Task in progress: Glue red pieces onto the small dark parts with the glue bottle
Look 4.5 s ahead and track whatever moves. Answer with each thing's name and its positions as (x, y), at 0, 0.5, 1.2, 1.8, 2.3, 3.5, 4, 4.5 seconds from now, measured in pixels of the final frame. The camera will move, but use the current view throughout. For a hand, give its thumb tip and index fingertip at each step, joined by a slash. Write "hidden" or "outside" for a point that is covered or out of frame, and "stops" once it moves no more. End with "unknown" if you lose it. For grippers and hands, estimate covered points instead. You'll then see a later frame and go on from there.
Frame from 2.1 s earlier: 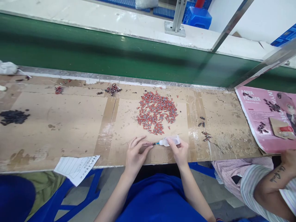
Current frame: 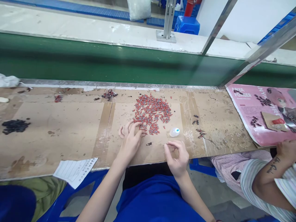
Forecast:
small dark plastic part: (149, 144) (150, 143) (153, 143) (154, 146) (155, 146) (153, 147) (195, 134) hidden
tiny red piece: hidden hidden (152, 142) (153, 145) (154, 146) (153, 147) (194, 133) hidden
left hand: (142, 133)/(144, 135) (148, 145)/(150, 150) (149, 143)/(151, 144) (152, 147)/(152, 147) (153, 150)/(153, 148) (152, 149)/(153, 148) (99, 132)/(84, 116) unknown
right hand: (167, 146)/(168, 144) (150, 153)/(149, 148) (154, 142)/(154, 142) (155, 144)/(155, 144) (156, 147)/(155, 147) (154, 149)/(153, 146) (192, 136)/(197, 134) (184, 136)/(190, 126)

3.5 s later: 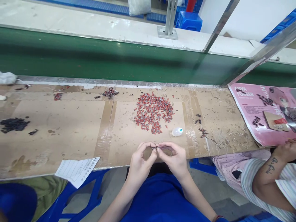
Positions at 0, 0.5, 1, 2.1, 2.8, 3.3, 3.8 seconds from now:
small glue bottle with blue nozzle: (177, 132) (177, 132) (177, 132) (169, 139) (165, 139) stops
small dark plastic part: (155, 147) (197, 134) hidden hidden hidden hidden hidden
small dark plastic part: (33, 132) (33, 132) hidden (150, 144) stops
tiny red piece: (156, 147) (197, 133) hidden hidden hidden hidden hidden
left hand: (155, 149)/(155, 147) (101, 132)/(85, 116) unknown
right hand: (157, 149)/(156, 146) (195, 136)/(200, 133) (186, 136)/(192, 125) (167, 136)/(168, 140) (163, 137)/(165, 141) stops

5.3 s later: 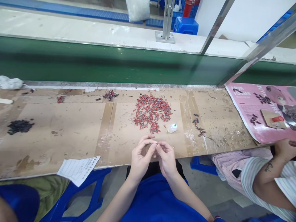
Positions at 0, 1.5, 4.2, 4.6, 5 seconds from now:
right hand: (156, 143)/(154, 143) (158, 146)/(158, 142) (167, 135)/(168, 128) (168, 134)/(168, 128) (171, 129)/(173, 125)

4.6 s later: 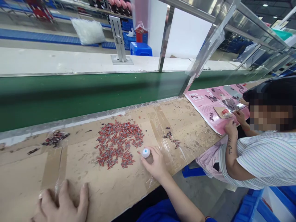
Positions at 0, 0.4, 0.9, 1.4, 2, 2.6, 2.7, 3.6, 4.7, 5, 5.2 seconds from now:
small glue bottle with blue nozzle: (147, 154) (150, 145) (152, 142) (154, 149) (138, 161) (135, 163) (135, 163) (136, 163) (144, 152) stops
small dark plastic part: hidden outside hidden hidden (120, 173) (122, 173) (122, 173) (122, 173) (122, 173) (124, 173) (127, 172)
tiny red piece: hidden hidden hidden hidden hidden hidden hidden hidden (109, 164) (120, 175) (123, 174)
right hand: (143, 157)/(142, 149) (145, 150)/(147, 144) (146, 148)/(149, 139) (154, 150)/(156, 145) (136, 159)/(138, 159) (133, 161)/(135, 161) (134, 161)/(135, 161) (134, 161)/(135, 161) (141, 169)/(143, 165) (123, 176)/(122, 175) (128, 172)/(126, 172)

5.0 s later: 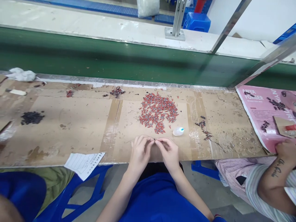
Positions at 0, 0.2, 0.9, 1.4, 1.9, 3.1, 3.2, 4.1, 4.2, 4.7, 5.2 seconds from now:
small dark plastic part: (154, 140) (155, 141) (155, 141) (155, 143) (156, 144) (159, 150) (159, 150) (192, 136) (195, 132) hidden hidden
small dark plastic part: hidden hidden hidden hidden hidden (54, 123) (54, 123) (54, 123) (54, 123) (108, 135) (151, 144)
tiny red piece: (152, 140) (154, 141) (155, 141) (155, 142) (155, 143) (159, 150) (159, 150) (191, 136) (194, 132) hidden hidden
left hand: (151, 140)/(153, 142) (153, 141)/(155, 141) (151, 142)/(154, 141) (153, 144)/(155, 144) (154, 145)/(156, 145) (157, 152)/(159, 152) (157, 152)/(159, 152) (132, 138)/(131, 125) (99, 124)/(100, 118) (78, 121)/(81, 123) (150, 143)/(150, 143)
right hand: (156, 141)/(155, 141) (159, 141)/(157, 140) (157, 141)/(158, 137) (157, 144)/(155, 141) (158, 145)/(156, 143) (160, 154)/(160, 145) (160, 154)/(161, 145) (192, 138)/(192, 137) (198, 135)/(197, 133) (174, 135)/(178, 127) (180, 137)/(176, 133)

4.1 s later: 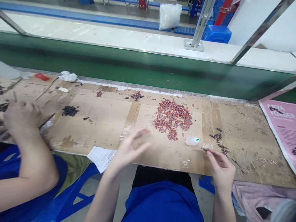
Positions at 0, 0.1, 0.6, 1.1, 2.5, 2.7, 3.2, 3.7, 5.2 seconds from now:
small glue bottle with blue nozzle: (192, 141) (192, 141) (192, 140) (193, 148) (180, 148) (180, 148) (180, 148) (180, 148) (192, 149)
small dark plastic part: (86, 118) (86, 118) (126, 135) (163, 150) stops
left hand: (147, 142)/(146, 129) (119, 124)/(120, 119) (102, 120)/(104, 121) (161, 149)/(161, 149) (161, 149)/(162, 149) (161, 149)/(162, 149) (160, 149)/(162, 149) (161, 149)/(162, 149) (155, 135)/(157, 134)
right hand: (205, 152)/(205, 150) (212, 149)/(211, 146) (186, 145)/(190, 137) (194, 148)/(189, 143) (177, 146)/(177, 148) (177, 146)/(176, 148) (178, 146)/(177, 148) (178, 146)/(176, 148) (182, 163)/(189, 162)

